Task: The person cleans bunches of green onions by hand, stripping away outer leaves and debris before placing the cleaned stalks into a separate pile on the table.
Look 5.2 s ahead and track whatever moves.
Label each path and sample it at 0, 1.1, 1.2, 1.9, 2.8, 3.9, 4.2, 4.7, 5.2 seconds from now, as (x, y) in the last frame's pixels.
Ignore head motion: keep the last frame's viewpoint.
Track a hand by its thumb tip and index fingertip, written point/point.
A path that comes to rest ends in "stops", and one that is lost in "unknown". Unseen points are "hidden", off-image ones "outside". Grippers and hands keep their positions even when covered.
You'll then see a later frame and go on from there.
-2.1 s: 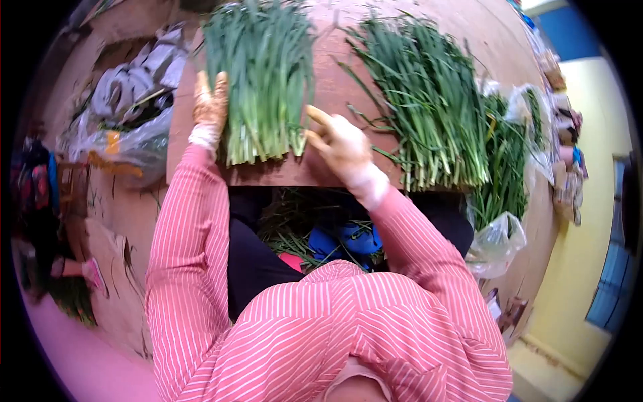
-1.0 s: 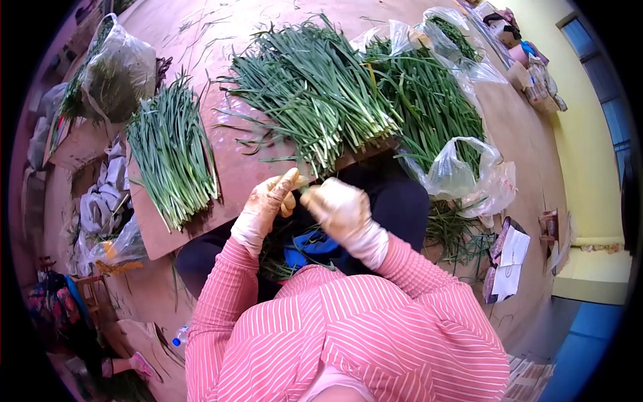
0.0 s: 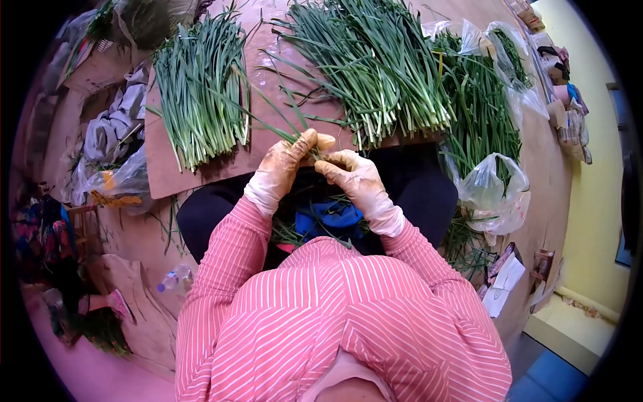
small bunch of green onions: (271, 125) (311, 108) (307, 107) (292, 97) (252, 94) (291, 113) (286, 111) (286, 101) (295, 110)
left hand: (310, 132)/(328, 141) (322, 130)/(338, 143) (320, 129)/(334, 142) (315, 124)/(330, 132) (224, 137)/(250, 139) (304, 143)/(319, 145) (304, 137)/(320, 137) (308, 141)/(313, 151) (298, 134)/(321, 147)
right hand: (321, 163)/(320, 163) (338, 172)/(336, 169) (327, 217)/(330, 210) (336, 148)/(350, 160) (360, 112)/(357, 111) (337, 125)/(346, 126) (336, 127)/(347, 125) (289, 122)/(312, 114) (322, 110)/(319, 116)

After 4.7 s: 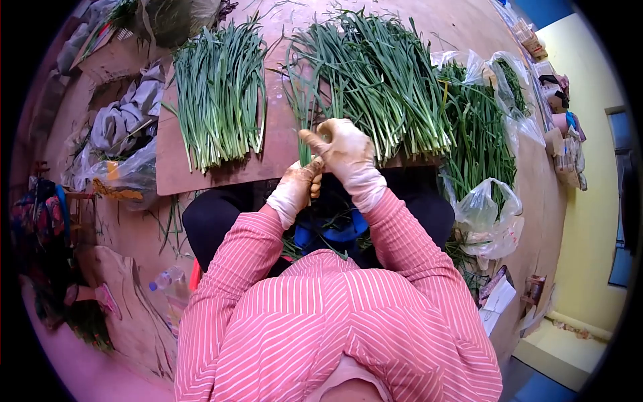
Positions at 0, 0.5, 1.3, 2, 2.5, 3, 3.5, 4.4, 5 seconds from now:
small bunch of green onions: (303, 116) (311, 125) (318, 128) (293, 134) (312, 123) (304, 124) (314, 127) (300, 130) (302, 130)
left hand: (320, 156)/(323, 166) (311, 148)/(331, 162) (325, 162)/(337, 157) (289, 184)/(314, 170) (320, 155)/(331, 167) (315, 153)/(330, 152) (323, 155)/(339, 158) (317, 146)/(330, 152) (317, 150)/(330, 153)
right hand: (305, 136)/(326, 131) (337, 127)/(333, 132) (337, 205)/(327, 197) (346, 145)/(363, 143) (317, 187)/(324, 189) (383, 141)/(396, 148) (376, 141)/(393, 150) (349, 186)/(343, 195) (331, 187)/(321, 204)

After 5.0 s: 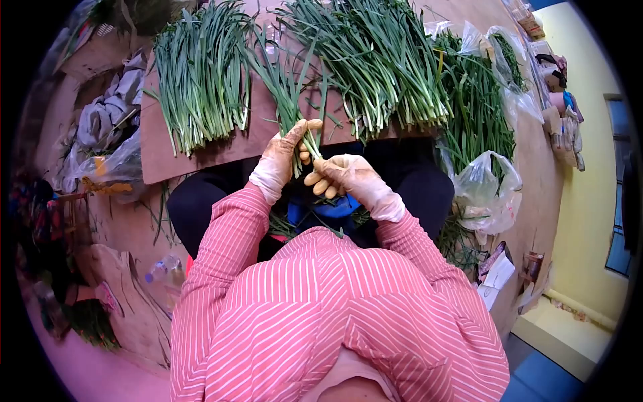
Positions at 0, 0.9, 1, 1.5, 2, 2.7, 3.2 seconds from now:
small bunch of green onions: (287, 103) (264, 96) (269, 90) (278, 92) (304, 108) (280, 97) (293, 102)
left hand: (305, 122)/(319, 125) (281, 112)/(301, 108) (286, 112)/(310, 104) (302, 118)/(321, 116) (320, 147)/(333, 148) (304, 127)/(319, 124) (315, 139)/(328, 141)
right hand: (321, 161)/(312, 179) (313, 138)/(335, 129) (308, 144)/(315, 137) (370, 119)/(386, 130) (315, 169)/(321, 182) (360, 111)/(379, 123) (326, 163)/(318, 172)

